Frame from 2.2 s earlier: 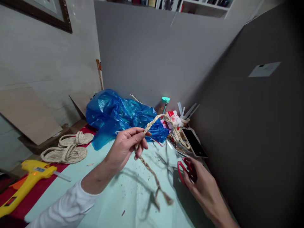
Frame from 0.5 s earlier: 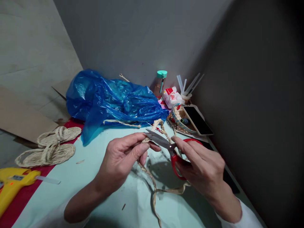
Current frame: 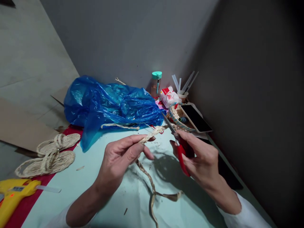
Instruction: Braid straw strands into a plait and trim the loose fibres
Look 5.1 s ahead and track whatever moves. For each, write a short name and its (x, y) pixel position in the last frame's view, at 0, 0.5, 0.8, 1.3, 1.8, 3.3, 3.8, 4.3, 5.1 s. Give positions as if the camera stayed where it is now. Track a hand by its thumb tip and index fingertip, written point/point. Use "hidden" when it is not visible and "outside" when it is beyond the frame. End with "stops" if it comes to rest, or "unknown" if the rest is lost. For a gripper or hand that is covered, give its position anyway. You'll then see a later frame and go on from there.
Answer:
red-handled scissors: (177, 141) (177, 140) (176, 141) (173, 146) (214, 141) (169, 168) (164, 168) (166, 170) (167, 170)
braided straw plait: (147, 138) (150, 139) (150, 141) (147, 140) (153, 141) (147, 171) (145, 169) (150, 173) (149, 180)
left hand: (144, 143)/(151, 139) (146, 143)/(150, 142) (147, 144)/(149, 144) (143, 145)/(145, 145) (138, 145)/(148, 142) (143, 150)/(128, 151) (137, 146)/(126, 152) (140, 149)/(127, 154) (139, 149)/(127, 155)
right hand: (179, 146)/(174, 137) (177, 144)/(173, 137) (177, 146)/(173, 137) (175, 152)/(172, 143) (192, 139)/(195, 133) (159, 191)/(161, 169) (155, 179)/(157, 167) (158, 188)/(159, 176) (158, 185)/(160, 174)

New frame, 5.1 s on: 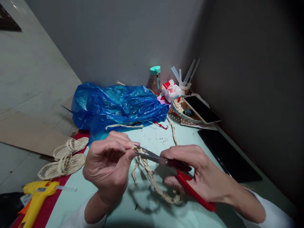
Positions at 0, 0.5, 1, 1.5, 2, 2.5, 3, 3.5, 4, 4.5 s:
red-handled scissors: (171, 165) (173, 168) (174, 167) (173, 169) (171, 168) (175, 169) (175, 164) (177, 169) (180, 156) (185, 149)
braided straw plait: (150, 175) (155, 174) (156, 179) (161, 181) (162, 184) (163, 183) (165, 179) (167, 179) (165, 173) (162, 156)
left hand: (138, 146)/(126, 152) (142, 147)/(130, 153) (142, 148)/(133, 154) (147, 152)/(138, 158) (153, 155)/(144, 163) (148, 151)/(141, 160) (151, 155)/(140, 163) (152, 153)/(149, 157) (148, 151)/(157, 153) (144, 147)/(157, 146)
right hand: (162, 180)/(165, 169) (167, 176)/(168, 175) (176, 169)/(172, 172) (177, 169)/(176, 176) (169, 172)/(170, 172) (177, 169)/(179, 178) (163, 183)/(167, 164) (167, 179)/(172, 175) (177, 188)/(169, 164) (169, 170)/(173, 146)

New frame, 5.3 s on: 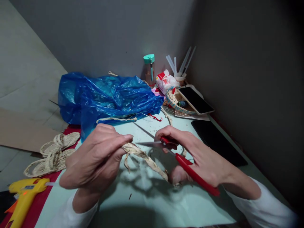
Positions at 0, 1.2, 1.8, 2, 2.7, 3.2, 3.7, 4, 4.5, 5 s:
red-handled scissors: (171, 151) (162, 166) (164, 156) (165, 145) (173, 140) (168, 145) (174, 146) (174, 143) (180, 138) (179, 130)
braided straw plait: (147, 159) (137, 162) (144, 152) (141, 140) (146, 140) (129, 140) (136, 138) (135, 141) (146, 137) (154, 145)
left hand: (130, 146)/(135, 140) (127, 155)/(129, 160) (132, 144)/(137, 152) (138, 143)/(144, 143) (130, 138)/(139, 138) (121, 145)/(127, 140) (128, 135)/(129, 140) (130, 138)/(129, 140) (134, 137)/(125, 126) (143, 139)/(150, 134)
right hand: (165, 186)/(160, 149) (162, 218)/(157, 168) (152, 181)/(157, 161) (157, 154)/(159, 145) (165, 160)/(167, 150) (158, 166)/(164, 146) (177, 146)/(170, 129) (177, 142)/(171, 128) (166, 152)/(169, 138) (171, 158)/(165, 134)

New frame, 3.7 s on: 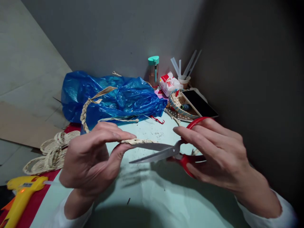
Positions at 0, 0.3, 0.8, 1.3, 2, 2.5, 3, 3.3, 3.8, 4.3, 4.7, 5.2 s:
red-handled scissors: (178, 152) (177, 148) (185, 144) (184, 135) (223, 114) (173, 141) (174, 141) (175, 142) (192, 145) (196, 132) (199, 130) (195, 135)
braided straw plait: (139, 142) (138, 145) (149, 141) (157, 149) (154, 126) (147, 130) (145, 131) (145, 134) (151, 129) (153, 131) (156, 134) (156, 133)
left hand: (130, 138)/(132, 144) (132, 141)/(132, 144) (136, 140)/(128, 128) (145, 143)/(153, 138) (136, 131)/(140, 139) (135, 134)/(143, 132) (138, 139)/(144, 130) (138, 140)/(144, 134) (138, 139)/(146, 129) (135, 138)/(144, 137) (143, 141)/(150, 141) (143, 137)/(150, 138)
right hand: (181, 151)/(175, 134) (181, 148)/(175, 132) (169, 157)/(173, 143) (175, 165)/(169, 139) (191, 125)/(198, 114) (172, 149)/(171, 135) (180, 148)/(171, 131) (179, 146)/(171, 134) (183, 143)/(179, 136) (177, 136)/(178, 133) (181, 132)/(182, 133) (177, 136)/(179, 136)

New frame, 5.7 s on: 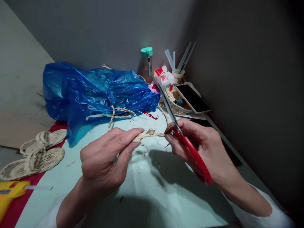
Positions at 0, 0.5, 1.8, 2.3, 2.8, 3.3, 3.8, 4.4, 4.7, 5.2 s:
red-handled scissors: (181, 134) (177, 137) (163, 142) (165, 139) (178, 136) (167, 141) (166, 141) (193, 127) (181, 135) (180, 135)
braided straw plait: (148, 134) (146, 134) (146, 126) (149, 126) (135, 122) (139, 121) (140, 120) (142, 120) (145, 129) (144, 128)
left hand: (135, 139)/(144, 133) (130, 134)/(139, 132) (138, 137)/(126, 111) (136, 134)/(123, 111) (131, 133)/(128, 121) (130, 138)/(131, 132) (134, 138)/(138, 140) (125, 132)/(131, 128) (130, 138)/(139, 135) (131, 133)/(137, 132)
right hand: (167, 138)/(169, 140) (164, 141)/(166, 143) (173, 148)/(160, 126) (171, 140)/(162, 129) (177, 139)/(177, 121) (170, 141)/(163, 127) (172, 136)/(165, 131) (175, 128)/(176, 122) (165, 139)/(170, 147) (166, 141)/(174, 129)

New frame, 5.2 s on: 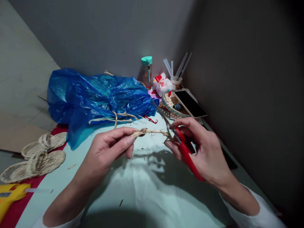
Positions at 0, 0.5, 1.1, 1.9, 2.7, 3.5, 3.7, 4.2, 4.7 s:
red-handled scissors: (178, 138) (162, 145) (163, 145) (210, 121) (166, 166) (175, 161) (165, 145) (164, 147) (163, 148)
braided straw plait: (144, 132) (143, 132) (151, 136) (150, 133) (142, 148) (135, 142) (135, 141) (135, 137) (136, 135)
left hand: (133, 136)/(139, 135) (136, 139)/(141, 137) (138, 140)/(141, 145) (132, 138)/(138, 135) (124, 136)/(136, 131) (134, 137)/(126, 127) (137, 139)/(129, 122) (142, 146)/(134, 121) (143, 148)/(135, 122)
right hand: (165, 143)/(172, 133) (164, 150)/(163, 141) (170, 150)/(163, 145) (188, 124)/(181, 125) (154, 177)/(160, 177) (163, 154)/(160, 152) (166, 148)/(160, 142) (166, 150)/(159, 140) (168, 149)/(158, 139)

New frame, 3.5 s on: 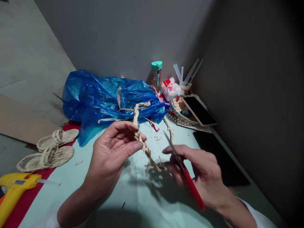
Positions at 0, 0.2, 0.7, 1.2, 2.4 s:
red-handled scissors: (183, 169) (173, 152) (171, 153) (170, 154) (174, 154)
braided straw plait: (144, 146) (144, 145) (144, 141) (144, 139) (140, 140)
left hand: (143, 140)/(136, 130) (146, 143)/(139, 126) (150, 151)/(144, 125) (151, 153)/(145, 126) (149, 150)/(141, 121)
right hand: (170, 161)/(167, 159) (173, 154)/(167, 148) (173, 157)/(166, 145) (175, 155)/(165, 145) (182, 150)/(174, 143)

